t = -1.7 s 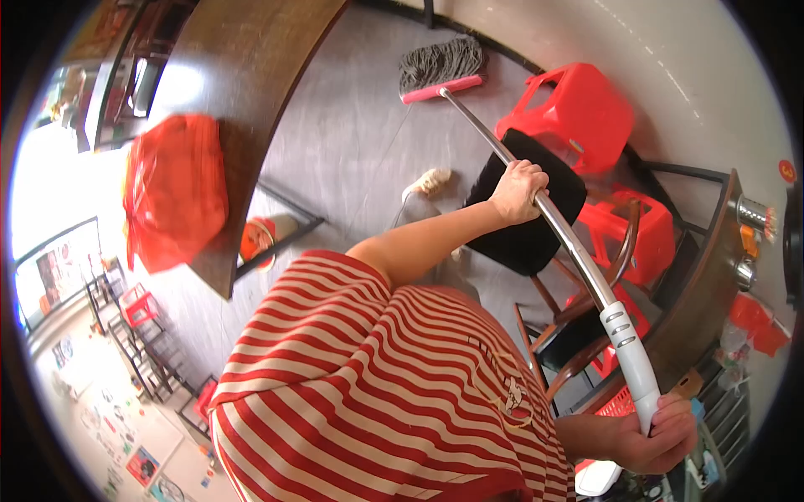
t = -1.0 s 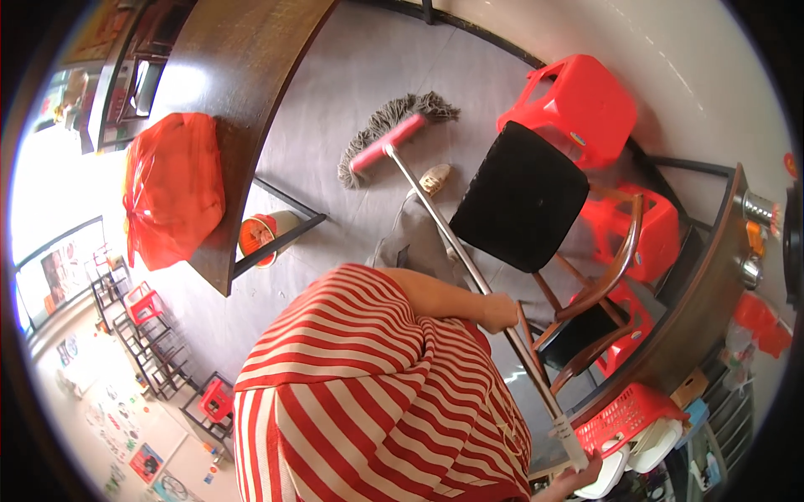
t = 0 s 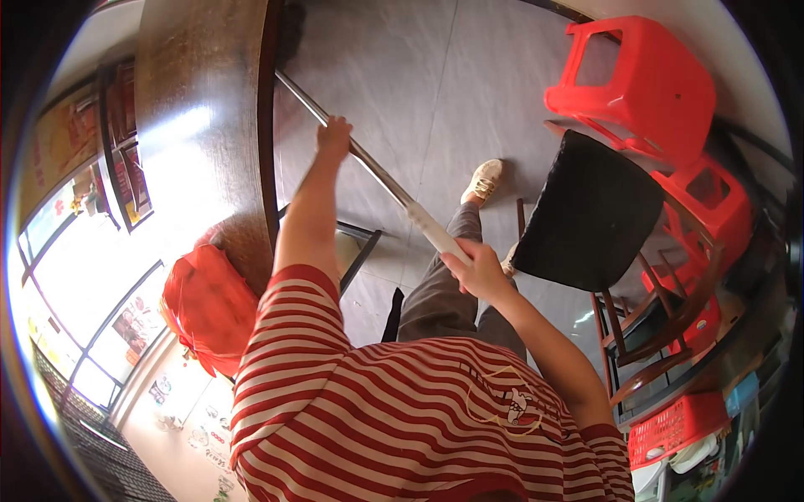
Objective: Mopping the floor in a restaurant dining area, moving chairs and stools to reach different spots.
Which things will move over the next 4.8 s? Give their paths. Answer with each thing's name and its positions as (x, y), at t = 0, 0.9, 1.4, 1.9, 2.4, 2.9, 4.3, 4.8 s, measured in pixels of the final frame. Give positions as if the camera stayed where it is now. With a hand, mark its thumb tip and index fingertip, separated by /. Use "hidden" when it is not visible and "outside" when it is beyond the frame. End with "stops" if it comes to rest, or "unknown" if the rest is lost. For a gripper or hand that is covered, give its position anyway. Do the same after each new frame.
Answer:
mop with pink head and metal handle: (358, 152) (565, 405) (478, 460) (451, 436) (428, 399) (414, 394) (410, 352) (420, 362)
wooden chair with black seat: (597, 220) (597, 220) (597, 220) (597, 220) (599, 222) (530, 201) (383, 209) (383, 209)
red plastic stool: (638, 88) (638, 88) (638, 88) (638, 88) (638, 88) (638, 88) (644, 87) (509, 52)
left hand: (342, 138)/(345, 132) (592, 330)/(580, 330) (515, 416)/(512, 412) (461, 397)/(456, 395) (437, 395)/(429, 394) (430, 392)/(423, 389) (427, 376)/(411, 370) (443, 371)/(427, 365)
right hand: (443, 254)/(442, 250) outside outside (509, 496)/(513, 488) (686, 275)/(702, 266) (587, 252)/(592, 235) (690, 113)/(706, 131) (553, 96)/(566, 80)

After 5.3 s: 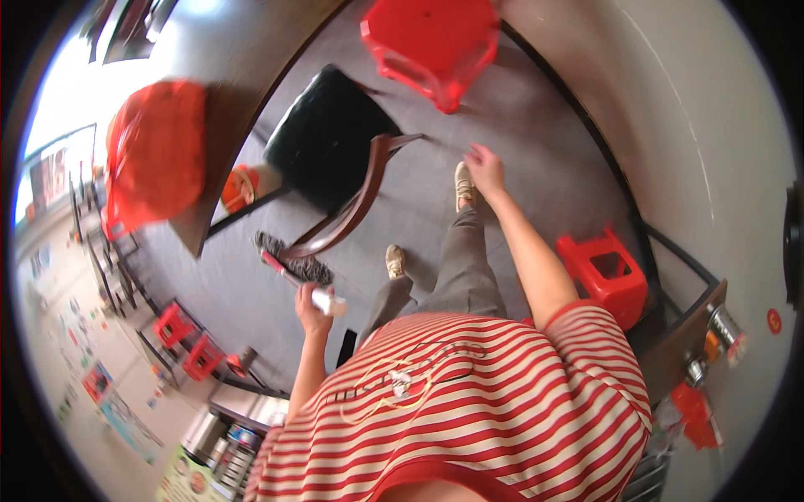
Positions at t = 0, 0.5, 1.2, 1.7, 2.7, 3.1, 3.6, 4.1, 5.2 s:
mop with pink head and metal handle: (304, 287) (312, 308) (310, 352) (296, 357) (206, 315) (250, 367) (308, 423) (259, 415) (212, 382)
left hand: (327, 297)/(317, 293) (324, 311)/(319, 306) (343, 351)/(344, 347) (329, 375)/(331, 373) (214, 299)/(214, 298) (262, 342)/(261, 340) (321, 419)/(325, 420) (280, 407)/(281, 407) (216, 352)/(217, 349)
right hand: (459, 154)/(466, 140) (313, 382)/(306, 359) (437, 410)/(445, 416) (422, 451)/(428, 455) (242, 364)/(247, 357) (277, 430)/(280, 426) (296, 490)/(301, 488) (237, 480)/(245, 482) (224, 426)/(226, 427)

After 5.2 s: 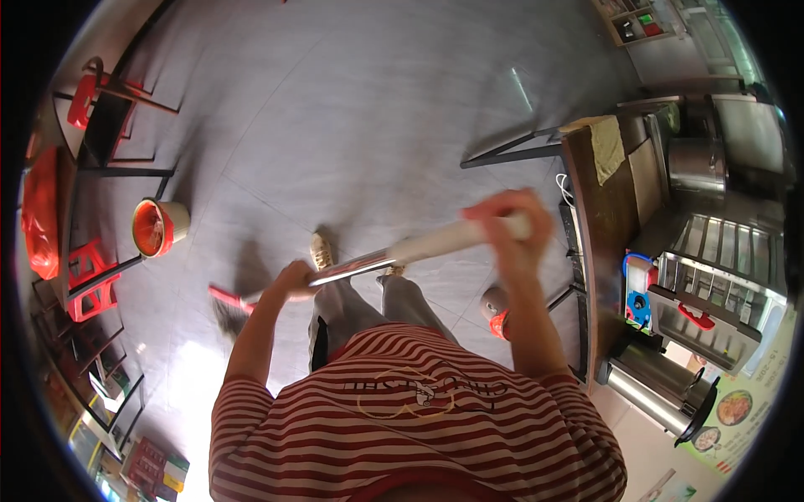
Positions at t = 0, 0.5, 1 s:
mop with pink head and metal handle: (329, 275) (524, 168) (536, 193)
left hand: (320, 286)/(314, 282) (502, 167)/(506, 164) (529, 191)/(522, 185)
right hand: (479, 222)/(487, 216) (629, 294)/(629, 293) (636, 334)/(647, 331)

